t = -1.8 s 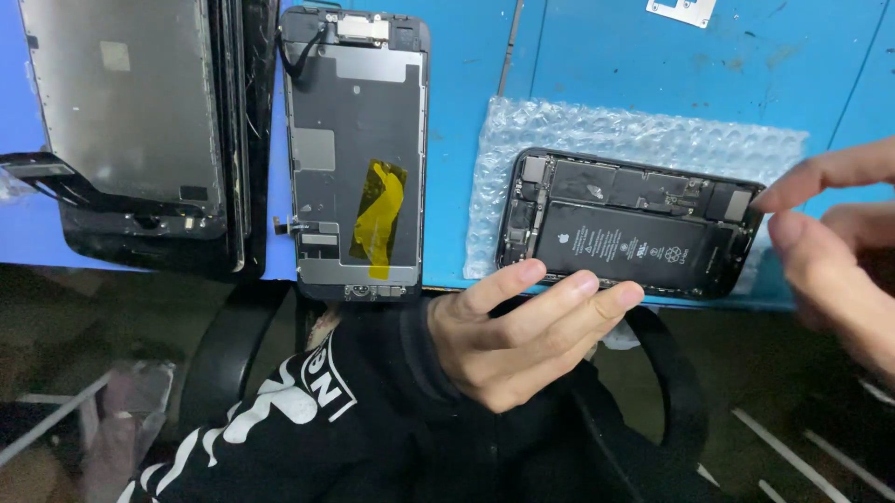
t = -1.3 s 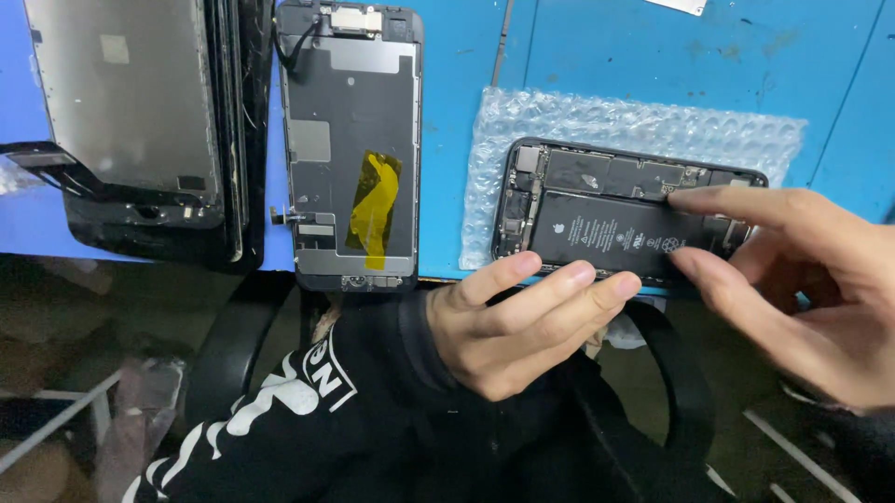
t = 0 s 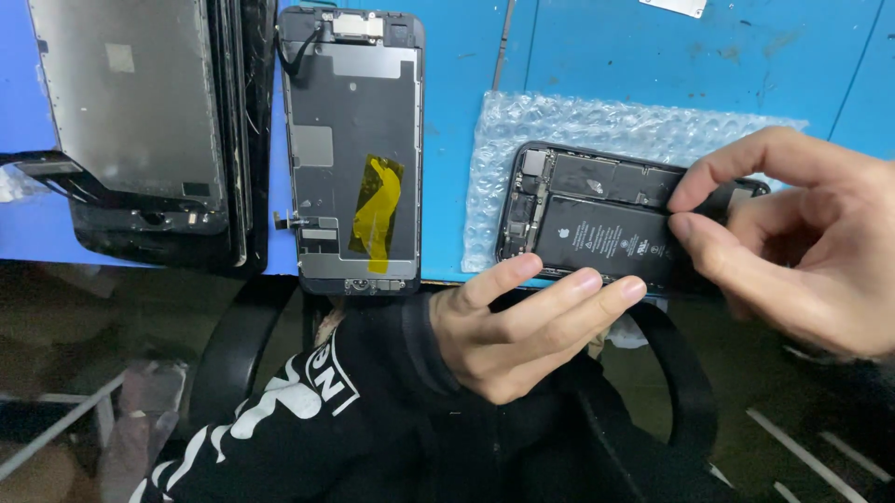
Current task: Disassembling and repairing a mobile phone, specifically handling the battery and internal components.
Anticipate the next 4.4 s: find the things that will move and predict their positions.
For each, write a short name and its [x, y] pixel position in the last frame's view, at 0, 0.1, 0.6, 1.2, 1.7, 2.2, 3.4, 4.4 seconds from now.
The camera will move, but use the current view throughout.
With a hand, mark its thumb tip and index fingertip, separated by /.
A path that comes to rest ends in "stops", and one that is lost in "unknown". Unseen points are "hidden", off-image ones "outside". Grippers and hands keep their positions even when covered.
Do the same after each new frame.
black phone battery: [618, 240] [617, 241] [620, 242] [635, 243] [642, 244] [652, 255] outside outside
opened phone body: [632, 219] [631, 221] [624, 220] [624, 219] [628, 221] [634, 224] [719, 260] [719, 260]
right hand: [686, 234]/[687, 203] [689, 233]/[687, 208] [698, 236]/[699, 213] [743, 269]/[769, 208] [722, 276]/[739, 224] [724, 277]/[756, 250] outside [843, 228]/outside

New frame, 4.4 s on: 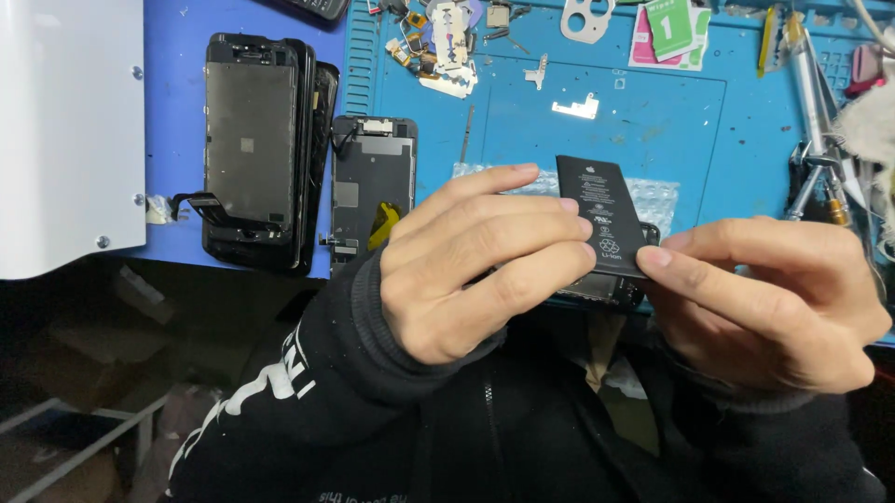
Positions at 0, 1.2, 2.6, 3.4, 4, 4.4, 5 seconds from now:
black phone battery: [601, 217] [623, 237] [622, 325] [620, 281] [397, 253] [368, 261] [389, 240]
left hand: [557, 264]/[585, 244] [608, 244]/[610, 224] [607, 328]/[611, 300] [529, 363]/[510, 276] [457, 309]/[463, 312] [424, 319]/[423, 311] [436, 301]/[436, 301]
right hand: [647, 254]/[662, 254] [650, 243]/[670, 226] [671, 334]/[659, 302] [699, 380]/[687, 329] [662, 225]/[658, 194] [511, 135]/[489, 111] [517, 116]/[547, 88]

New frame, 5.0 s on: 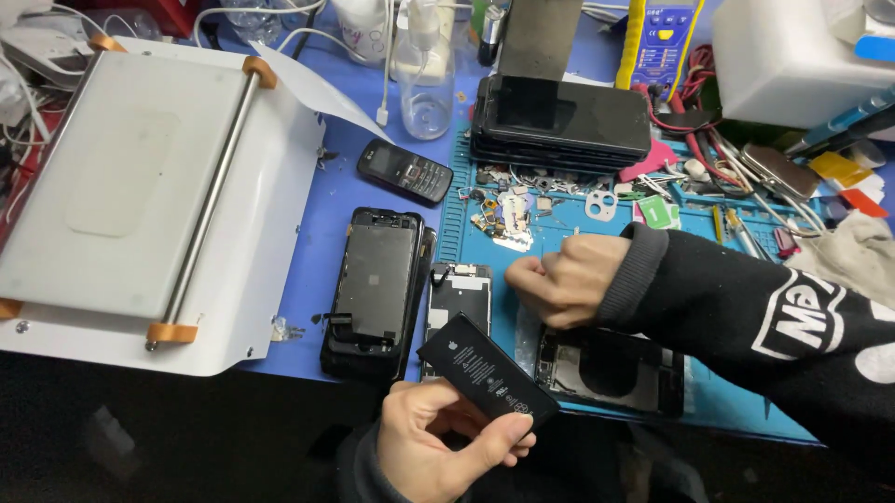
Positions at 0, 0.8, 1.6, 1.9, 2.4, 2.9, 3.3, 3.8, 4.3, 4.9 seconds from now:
black phone battery: [487, 374] [535, 375] [565, 351] [568, 354] [564, 358] [563, 360] [568, 354] [557, 342] [563, 346] [568, 348]
thin metal pry tool: hidden [659, 372] [644, 404] [654, 400] [674, 413] [671, 392] [671, 390] [667, 370] [643, 355] [628, 363]
left hand: [519, 422]/[517, 423] [584, 402]/[584, 385] [613, 375]/[612, 362] [621, 390]/[618, 366] [618, 390]/[610, 352] [619, 395]/[612, 362] [621, 393]/[622, 363] [583, 350]/[612, 363] [586, 352]/[619, 371] [607, 368]/[626, 364]
right hand: [553, 290]/[572, 273] [673, 394]/[659, 382] [694, 406]/[672, 377] [704, 433]/[673, 395] [675, 419]/[689, 386] [676, 399]/[686, 378] [678, 392]/[687, 376] [685, 371]/[693, 367] [661, 354]/[673, 330] [638, 347]/[643, 327]

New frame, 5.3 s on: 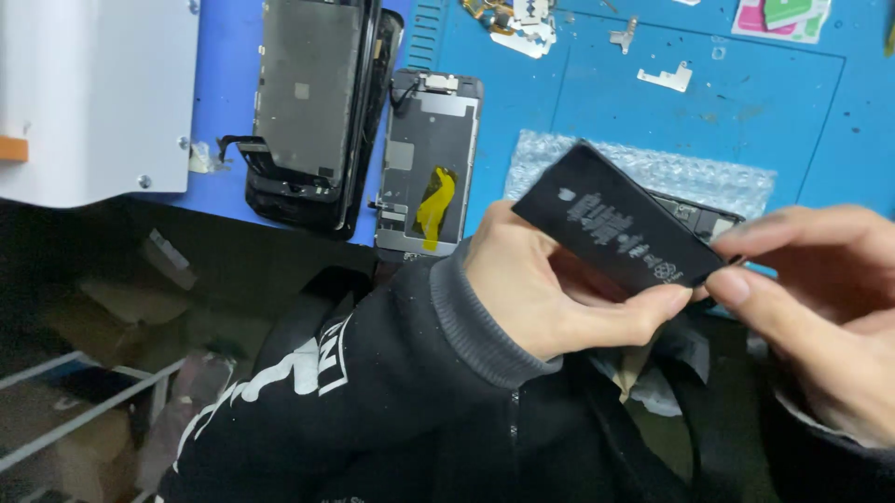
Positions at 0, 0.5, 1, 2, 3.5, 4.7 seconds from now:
black phone battery: [615, 226] [682, 265] [795, 320] [718, 248] [685, 263] [653, 296]
thin metal pry tool: [727, 268] hidden hidden [817, 246] hidden hidden
left hand: [670, 304]/[675, 260] [628, 310]/[605, 296] [668, 328]/[713, 291] [654, 248]/[682, 220] [655, 259]/[669, 224] [645, 271]/[657, 162]
right hand: [727, 278]/[749, 238] [686, 297]/[693, 270] [708, 291]/[716, 271] [883, 256]/[884, 240] [779, 232]/[799, 212] [744, 222]/[746, 201]

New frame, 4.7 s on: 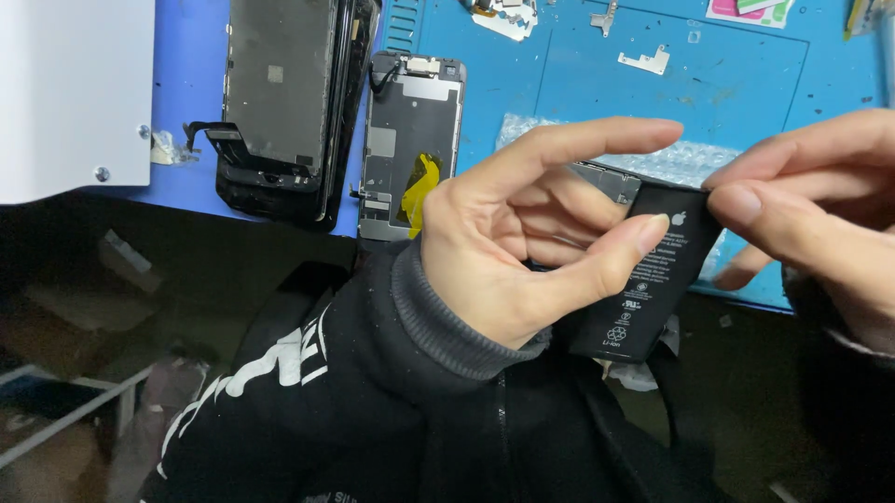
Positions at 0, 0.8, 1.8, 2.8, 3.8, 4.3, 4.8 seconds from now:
black phone battery: [646, 272] [634, 297] [537, 303] [548, 284] [525, 104] [451, 118] [442, 127]
thin metal pry tool: hidden hidden hidden hidden [583, 101] [507, 128] [764, 241]
left hand: [643, 245]/[654, 133] [618, 253]/[634, 190] [540, 326]/[539, 321] [536, 308]/[523, 269] [544, 348]/[544, 333] [548, 356]/[550, 338] [528, 238]/[540, 129]
right hand: [732, 196]/[733, 176] [875, 136]/[770, 138] [608, 359]/[601, 330] [704, 338]/[702, 347] [606, 100]/[616, 96] [547, 133]/[549, 134] [798, 254]/[788, 276]

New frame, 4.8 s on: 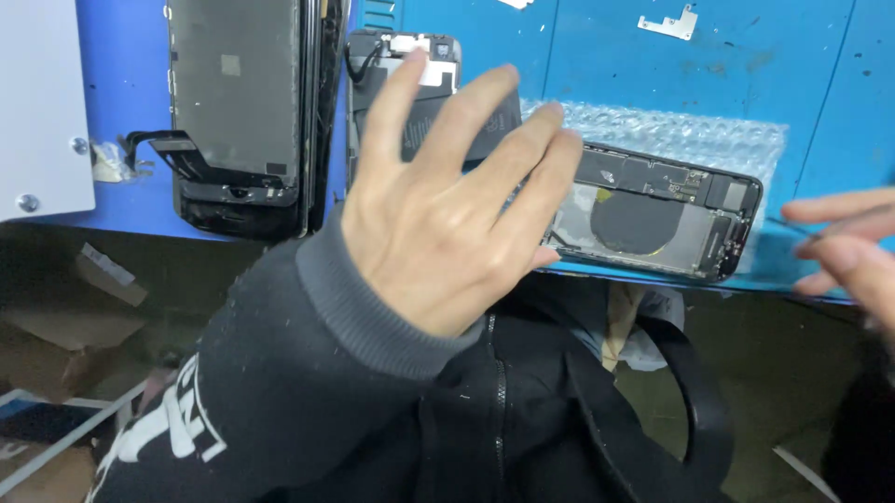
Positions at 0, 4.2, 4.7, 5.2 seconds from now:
opened phone body: [646, 211] [686, 179] [672, 201] [656, 198]
left hand: [546, 250]/[560, 128] [441, 212]/[450, 193] [555, 255]/[575, 234] [551, 262]/[569, 243]

